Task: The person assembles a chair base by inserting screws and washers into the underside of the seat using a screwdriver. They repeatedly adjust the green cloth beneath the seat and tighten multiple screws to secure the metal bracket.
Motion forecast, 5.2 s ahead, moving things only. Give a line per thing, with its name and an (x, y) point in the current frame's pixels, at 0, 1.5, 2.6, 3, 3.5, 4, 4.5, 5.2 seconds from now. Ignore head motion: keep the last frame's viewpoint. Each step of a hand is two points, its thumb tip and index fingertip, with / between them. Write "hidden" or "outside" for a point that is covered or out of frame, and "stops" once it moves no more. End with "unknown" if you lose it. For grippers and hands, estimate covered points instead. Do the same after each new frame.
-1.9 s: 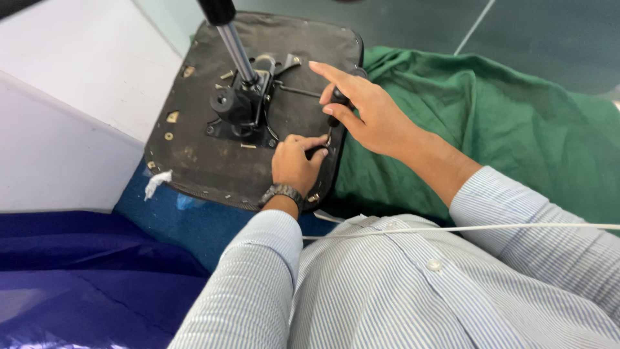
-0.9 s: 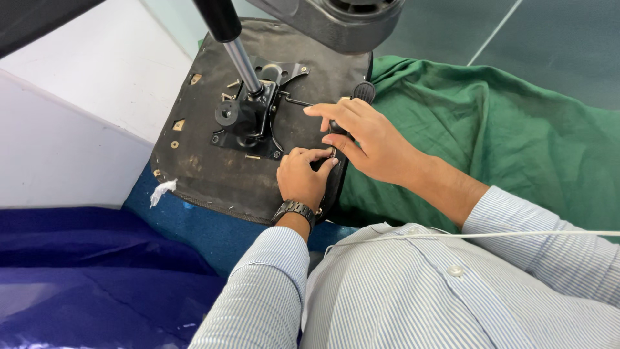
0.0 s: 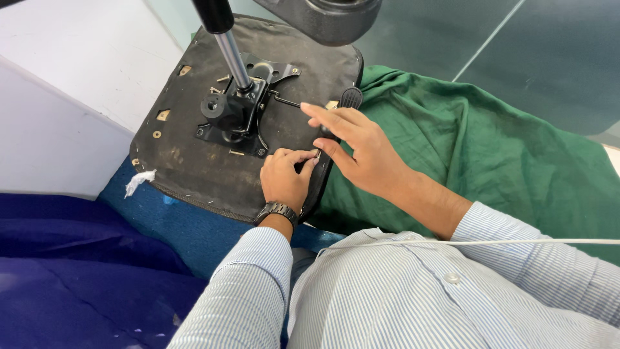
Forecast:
black-handled screwdriver: (326, 134) (308, 86) (335, 120) (343, 121) (336, 128) (318, 131) (317, 134) (317, 126)
black star-shaped wheeled chair base: (266, 5) outside outside stops
left hand: (315, 160)/(313, 154) (313, 152)/(304, 145) (310, 171)/(309, 156) (308, 170)/(306, 158) (312, 171)/(310, 152) (313, 169)/(309, 153) (311, 160)/(308, 155) (312, 163)/(309, 155)
right hand: (318, 143)/(305, 106) (294, 6)/(284, 16) (337, 94)/(329, 73) (349, 111)/(353, 93) (343, 119)/(349, 102) (324, 127)/(315, 110) (307, 145)/(298, 121) (308, 135)/(301, 105)

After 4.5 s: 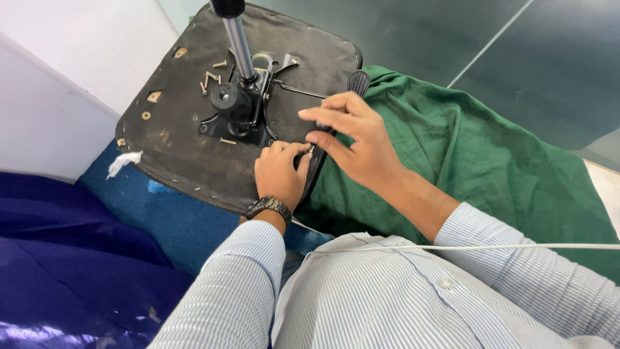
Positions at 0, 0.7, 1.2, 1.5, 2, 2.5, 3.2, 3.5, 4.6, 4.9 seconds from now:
right hand: (311, 138)/(305, 113) (313, 129)/(309, 96) (318, 124)/(308, 101) (318, 129)/(307, 103) (317, 128)/(307, 106) (312, 134)/(304, 115) (313, 134)/(306, 110) (316, 134)/(303, 108) (315, 137)/(311, 114) (322, 133)/(310, 108)

